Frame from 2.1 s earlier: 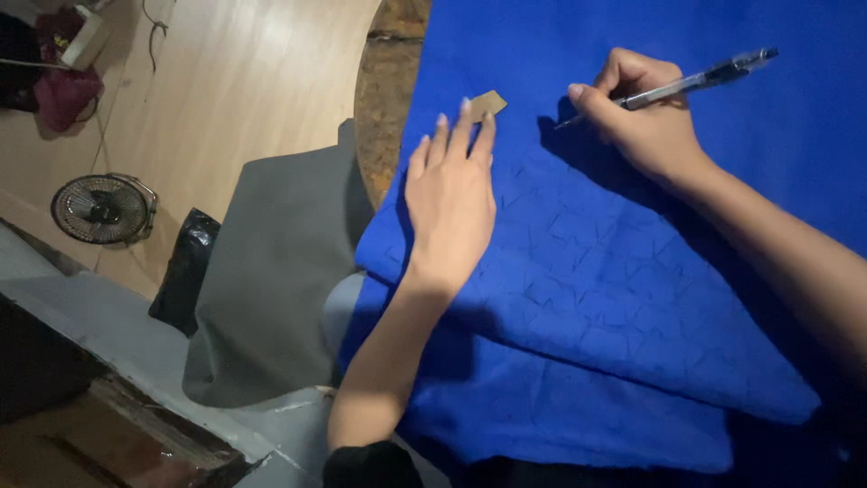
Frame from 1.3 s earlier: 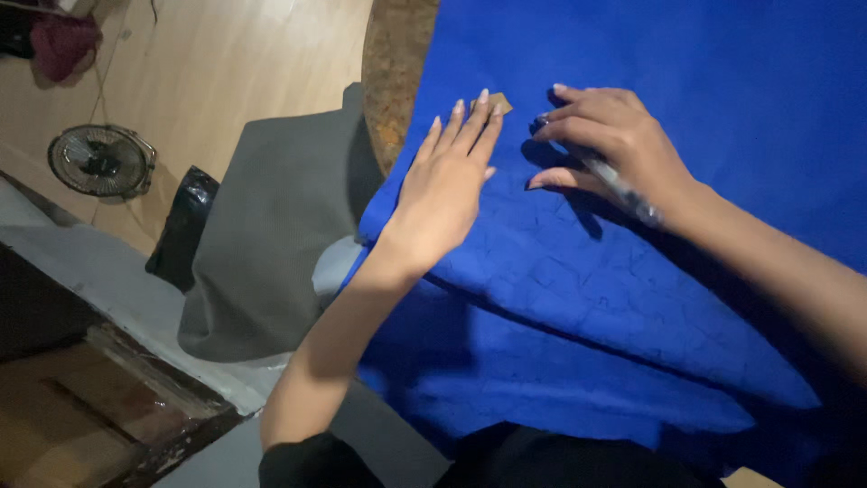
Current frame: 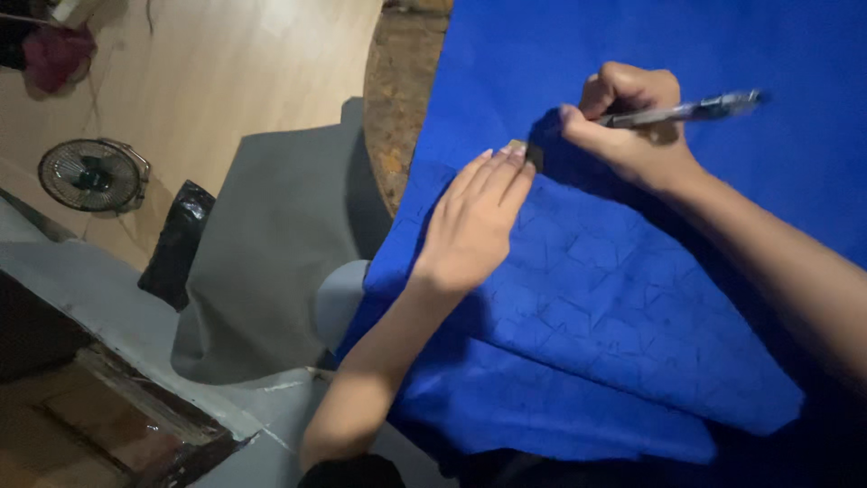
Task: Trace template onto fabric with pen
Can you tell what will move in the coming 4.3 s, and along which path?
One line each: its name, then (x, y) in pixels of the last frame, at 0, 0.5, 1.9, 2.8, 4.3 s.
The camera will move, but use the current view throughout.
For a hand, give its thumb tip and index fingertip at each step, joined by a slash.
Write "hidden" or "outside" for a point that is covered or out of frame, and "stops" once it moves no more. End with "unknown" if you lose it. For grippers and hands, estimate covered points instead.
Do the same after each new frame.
clear and black pen: (664, 115) (655, 127) (674, 109) (693, 164) (690, 134)
small cardboard template: (524, 153) (529, 154) (537, 151) (563, 172) (566, 172)
blue fabric sheet: (630, 237) (630, 237) (634, 229) (658, 233) (658, 233)
left hand: (506, 195)/(532, 166) (488, 202)/(538, 141) (529, 199)/(551, 162) (555, 218)/(574, 188) (570, 207)/(577, 186)
right hand: (559, 108)/(601, 124) (573, 126)/(615, 147) (582, 112)/(638, 130) (595, 166)/(647, 188) (580, 148)/(631, 159)

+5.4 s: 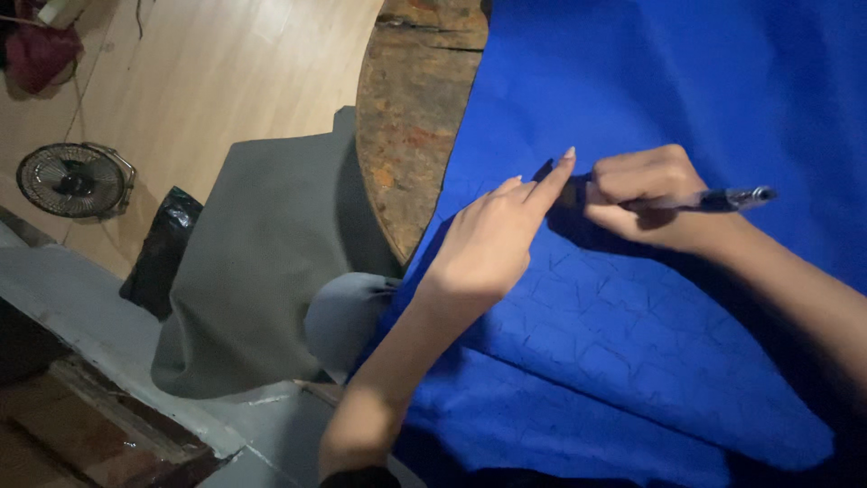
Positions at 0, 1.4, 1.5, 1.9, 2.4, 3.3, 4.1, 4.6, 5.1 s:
clear and black pen: (671, 202) (653, 205) (658, 206) (651, 213) (652, 215) (637, 214) (631, 153) (626, 162) (683, 113)
small cardboard template: (562, 194) (547, 185) (549, 185) (549, 184) (549, 185) (541, 187) (552, 193) stops
left hand: (509, 230)/(570, 156) (490, 198)/(562, 147) (496, 201)/(561, 144) (495, 199)/(560, 147) (492, 201)/(562, 148) (491, 184)/(563, 141) (555, 243)/(566, 220) (553, 243)/(566, 230) (557, 238)/(566, 183)
right hand: (578, 195)/(624, 216) (568, 184)/(604, 208) (567, 188)/(614, 210) (566, 198)/(594, 212) (568, 193)/(599, 212) (552, 204)/(592, 217) (531, 163)/(575, 179) (523, 164)/(566, 187) (605, 84)/(644, 115)

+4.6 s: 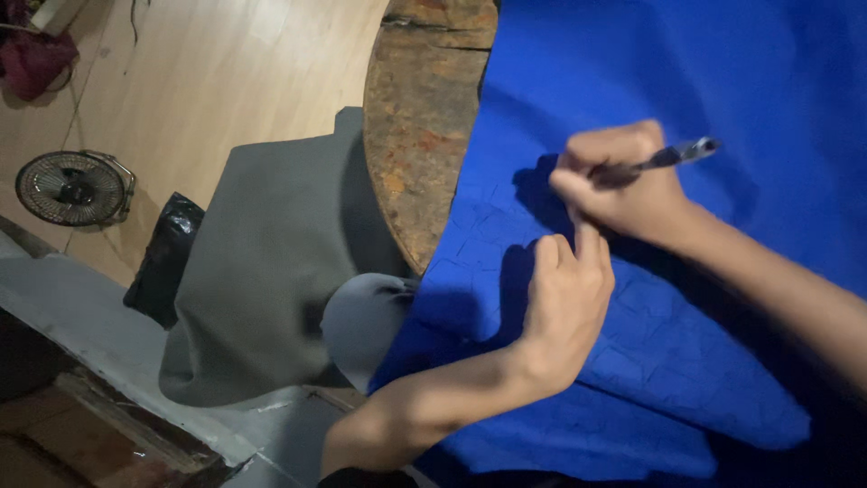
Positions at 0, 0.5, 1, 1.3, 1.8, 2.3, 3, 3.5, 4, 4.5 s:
clear and black pen: (643, 165) (701, 113) (703, 115) (685, 128) (649, 168) (678, 139) (671, 153) (678, 145) (691, 136) (694, 157)
small cardboard template: (565, 194) (564, 191) (507, 164) (514, 172) (515, 171) (515, 172) (511, 172) stops
left hand: (569, 249)/(581, 236) (572, 243)/(580, 188) (507, 228)/(524, 163) (527, 238)/(534, 171) (531, 217)/(528, 174) (532, 220)/(526, 174) (551, 237)/(522, 173) (550, 233)/(521, 177) (551, 237)/(516, 178) (546, 240)/(519, 179)
right hand: (536, 169)/(580, 192) (618, 85)/(660, 117) (588, 110)/(629, 118) (573, 143)/(634, 159) (558, 158)/(608, 180) (581, 136)/(633, 158) (568, 165)/(608, 179) (580, 162)/(639, 172) (578, 170)/(641, 179) (588, 169)/(627, 188)

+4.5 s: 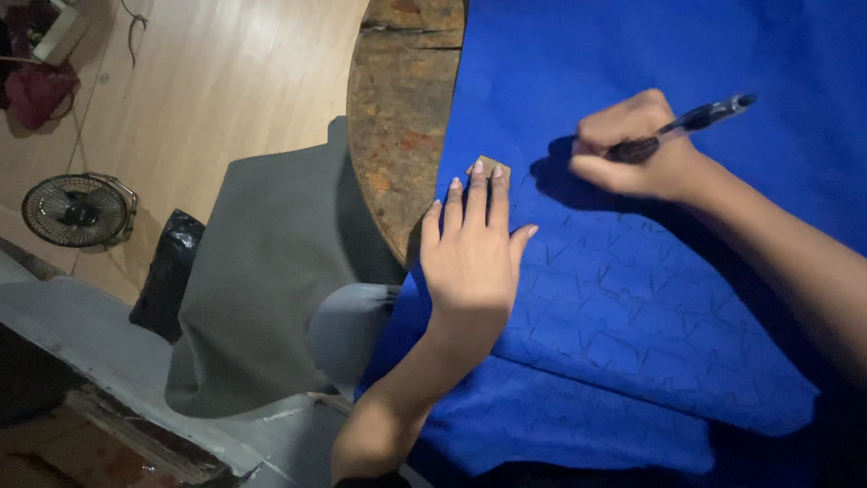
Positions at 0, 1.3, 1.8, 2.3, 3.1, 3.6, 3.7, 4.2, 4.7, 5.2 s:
clear and black pen: (664, 136) (625, 149) (616, 171) (619, 171) (733, 108) (819, 226) (815, 226) (738, 183) (734, 190) (742, 187)
small cardboard template: (489, 168) (495, 166) (495, 165) (495, 167) (512, 177) (594, 238) (576, 234) (551, 233) (549, 229) (559, 222)
blue fabric sheet: (637, 249) (637, 249) (637, 249) (637, 249) (674, 263) (742, 287) (739, 287) (692, 264) stops
left hand: (531, 228)/(499, 170) (529, 233)/(503, 171) (531, 232)/(503, 174) (529, 233)/(503, 174) (540, 235)/(522, 177) (645, 326)/(604, 248) (628, 309)/(582, 239) (624, 293)/(564, 227) (627, 301)/(569, 231) (621, 304)/(575, 230)
right hand: (563, 155)/(602, 171) (527, 177)/(577, 188) (519, 192)/(573, 198) (527, 192)/(581, 194) (692, 45)/(629, 124) (731, 220)/(683, 238) (722, 236)/(680, 249) (631, 165)/(634, 208) (623, 175)/(629, 214) (629, 171)/(624, 204)

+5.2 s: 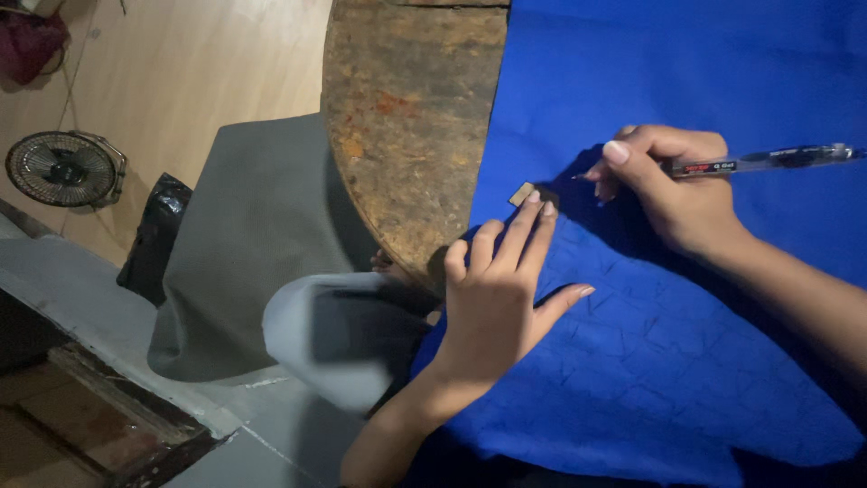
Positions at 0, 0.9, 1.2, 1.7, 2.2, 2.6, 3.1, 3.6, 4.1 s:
clear and black pen: (721, 167) (651, 219) (653, 223) (653, 224) (675, 221) (681, 207) (681, 206) (672, 178) (644, 155)
left hand: (590, 286)/(547, 206) (586, 280)/(544, 223) (585, 279)/(545, 222) (587, 280)/(547, 175) (585, 275)/(550, 197) (578, 276)/(543, 207) stops
right hand: (607, 145)/(600, 182) (547, 216)/(600, 230) (549, 212)/(599, 228) (550, 217)/(608, 227) (573, 217)/(619, 230) (570, 200)/(628, 219) (572, 207)/(634, 214) (570, 171)/(637, 185) (556, 173)/(607, 184)

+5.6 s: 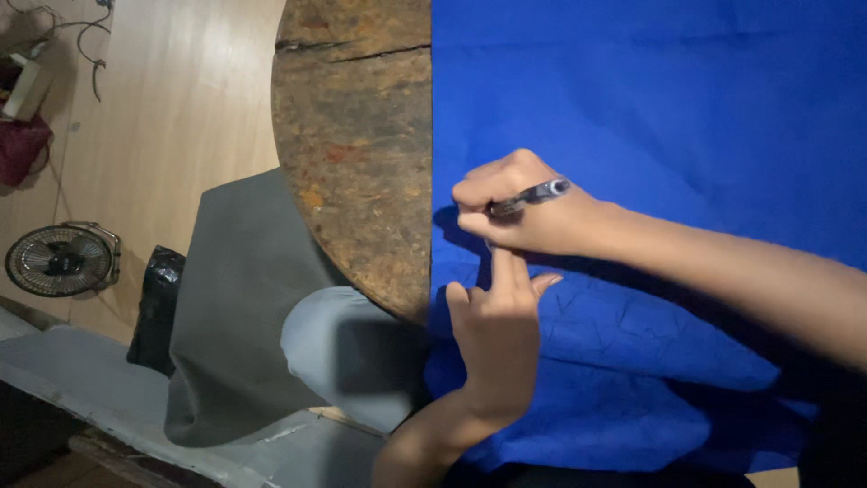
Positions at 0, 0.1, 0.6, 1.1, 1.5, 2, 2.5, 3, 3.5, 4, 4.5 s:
clear and black pen: (522, 201) (525, 178) (584, 119) (578, 177) (543, 219) (543, 214) (591, 174) (567, 228) (570, 216) (574, 220) (627, 107)
small cardboard template: hidden (491, 230) (492, 218) (472, 209) (467, 212) (471, 211) (486, 220) (480, 216) (484, 214) (481, 217) (437, 156)
left hand: (557, 276)/(510, 272) (556, 279)/(497, 255) (505, 247)/(492, 226) (470, 211)/(470, 183) (452, 205)/(447, 134) (461, 209)/(442, 127) (479, 218)/(444, 139) (486, 221)/(445, 140) (483, 215)/(446, 138) (482, 218)/(449, 144) (419, 160)/(418, 163)
right hand: (463, 210)/(497, 219) (465, 197)/(507, 200) (493, 125)/(527, 147) (471, 211)/(508, 211) (460, 226)/(510, 225) (464, 232)/(507, 233) (496, 187)/(551, 201) (474, 227)/(531, 237) (475, 218)/(529, 230) (482, 223)/(534, 236) (578, 64)/(593, 94)

